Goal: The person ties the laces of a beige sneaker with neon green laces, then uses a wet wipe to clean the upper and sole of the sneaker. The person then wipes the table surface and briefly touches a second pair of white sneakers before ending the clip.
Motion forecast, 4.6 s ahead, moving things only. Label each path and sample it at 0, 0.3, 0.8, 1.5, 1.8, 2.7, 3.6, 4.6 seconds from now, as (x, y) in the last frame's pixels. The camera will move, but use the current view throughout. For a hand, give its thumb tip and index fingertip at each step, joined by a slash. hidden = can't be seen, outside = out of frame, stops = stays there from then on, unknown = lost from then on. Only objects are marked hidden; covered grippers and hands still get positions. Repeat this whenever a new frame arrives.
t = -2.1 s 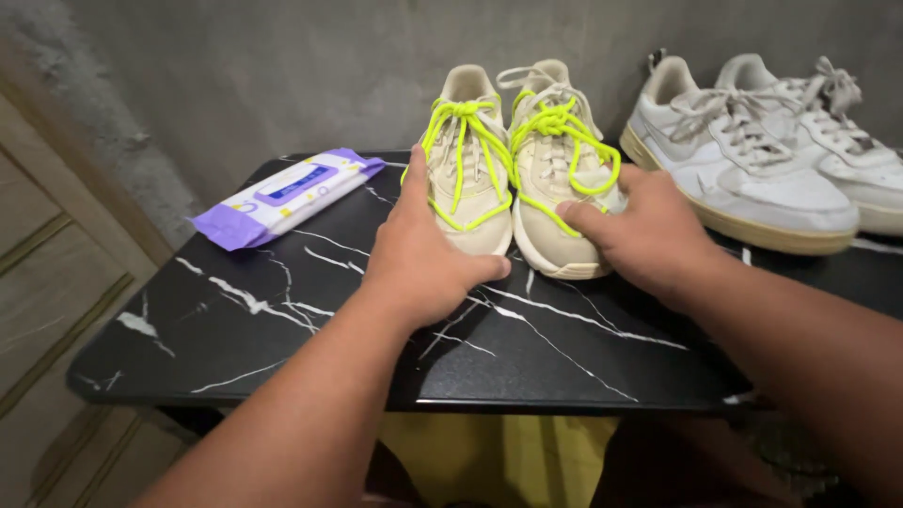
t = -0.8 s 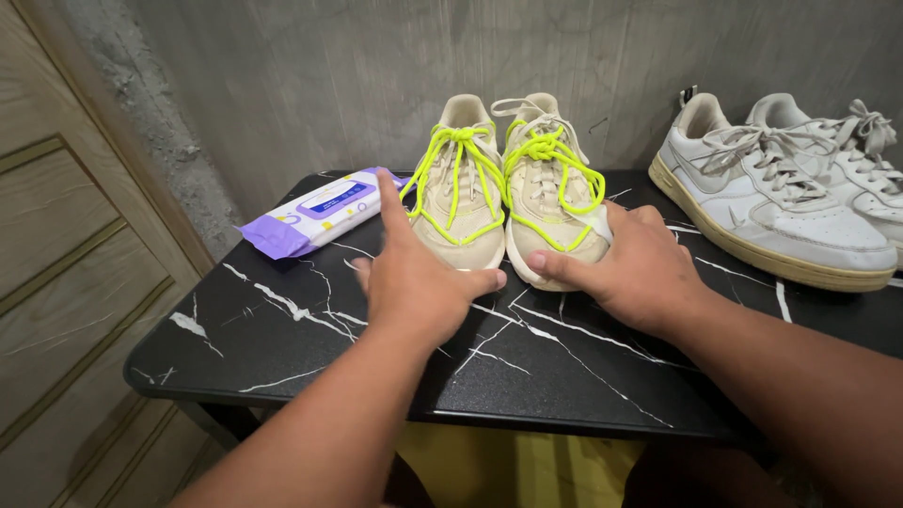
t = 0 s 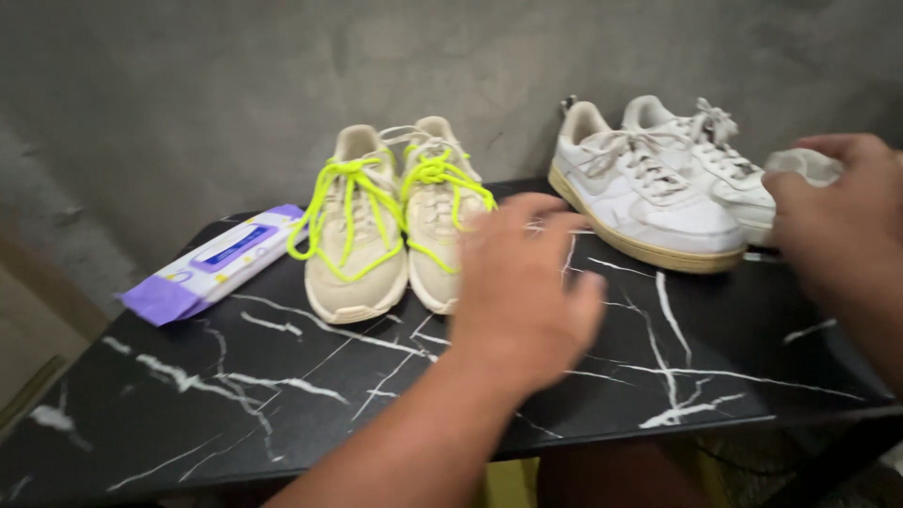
white sneaker with tan sole and black heel tab: (642, 190) (642, 190) (584, 202) (567, 204) (494, 201) stops
white sneaker with cream sole: (708, 162) (735, 162) (669, 190) (636, 183) (575, 188) stops
white wet wipe: (801, 167) (814, 191) (746, 232) (704, 237) (696, 219) (458, 247) (497, 278) (422, 268)
left hand: (588, 290)/(573, 225) (713, 325)/(634, 214) (671, 301)/(615, 238) (624, 300)/(581, 215) (558, 319)/(532, 254) (413, 314)/(401, 253) (420, 319)/(391, 278) (382, 348)/(343, 293)
right hand: (766, 171)/(807, 152) (749, 207)/(786, 230) (677, 256)/(779, 231) (656, 259)/(712, 206) (695, 241)/(693, 191) (476, 254)/(482, 248) (508, 266)/(506, 255) (438, 298)/(446, 257)

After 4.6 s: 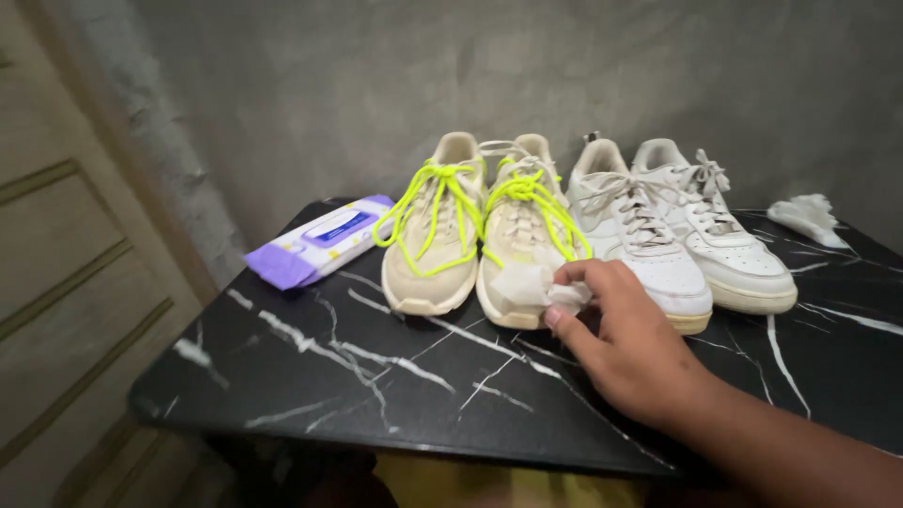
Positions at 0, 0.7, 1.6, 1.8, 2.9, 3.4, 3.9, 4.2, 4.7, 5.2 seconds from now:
beige sneaker with neon green laces: (436, 233) (436, 233) (436, 233) (436, 233) (436, 233) (436, 233) (436, 233) (436, 233) (461, 229) (471, 238)
white sneaker with tan sole and black heel tab: (635, 237) (635, 237) (635, 237) (635, 237) (635, 237) (682, 240) (699, 243) stops
white sneaker with cream sole: (713, 233) (713, 233) (713, 233) (713, 233) (713, 233) (743, 236) stops
white wet wipe: (536, 286) (575, 290) (538, 300) (542, 295) (850, 267) (859, 273) (873, 268) (898, 267) (874, 269) (874, 268)
left hand: (517, 362)/(484, 302) (567, 346)/(550, 310) (506, 313)/(501, 274) (507, 317)/(501, 276) (624, 402)/(657, 335) (723, 410)/(712, 308) (721, 407)/(715, 303) (594, 318)/(562, 249) (479, 290)/(415, 246) (467, 283)/(400, 230)
right hand: (552, 319)/(560, 279) (559, 331)/(566, 288) (558, 301)/(562, 286) (552, 291)/(559, 277) (802, 259)/(812, 270) (725, 303)/(802, 276) (783, 279)/(826, 290) (773, 281)/(842, 283) (749, 291)/(840, 273) (863, 265)/(857, 271)

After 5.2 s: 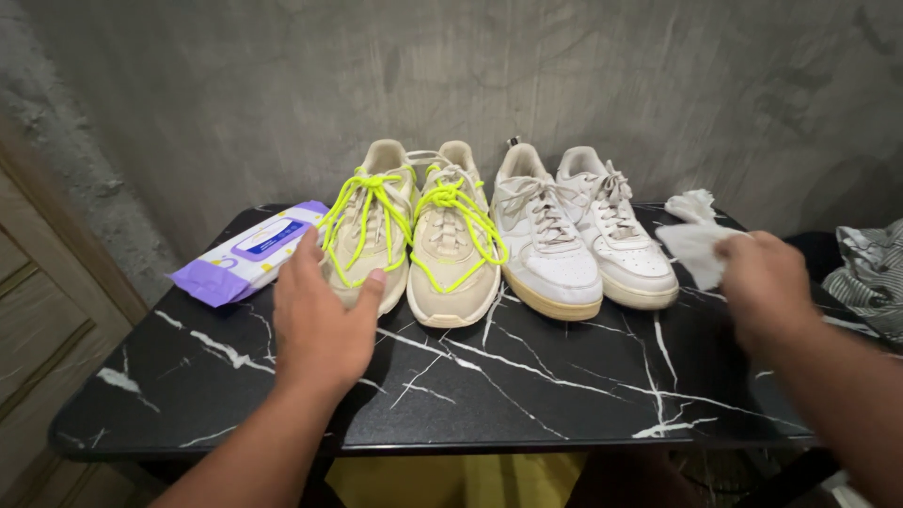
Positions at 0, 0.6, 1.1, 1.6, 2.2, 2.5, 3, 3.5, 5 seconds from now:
white wet wipe: (697, 250) (667, 218) stops
left hand: (379, 280)/(310, 231) (349, 279)/(331, 268) (308, 300)/(316, 283) (246, 207)/(296, 205) (170, 50)/(357, 64) (236, 215)/(374, 172) (239, 209)/(376, 162) (230, 210)/(376, 162) (239, 210)/(391, 178)
right hand: (722, 247)/(720, 251) (667, 273)/(672, 274) (633, 301)/(645, 285) (609, 328)/(607, 284) outside/(633, 55) (714, 175)/(589, 146) (694, 191)/(568, 168) (693, 196)/(565, 175) (702, 193)/(572, 180)

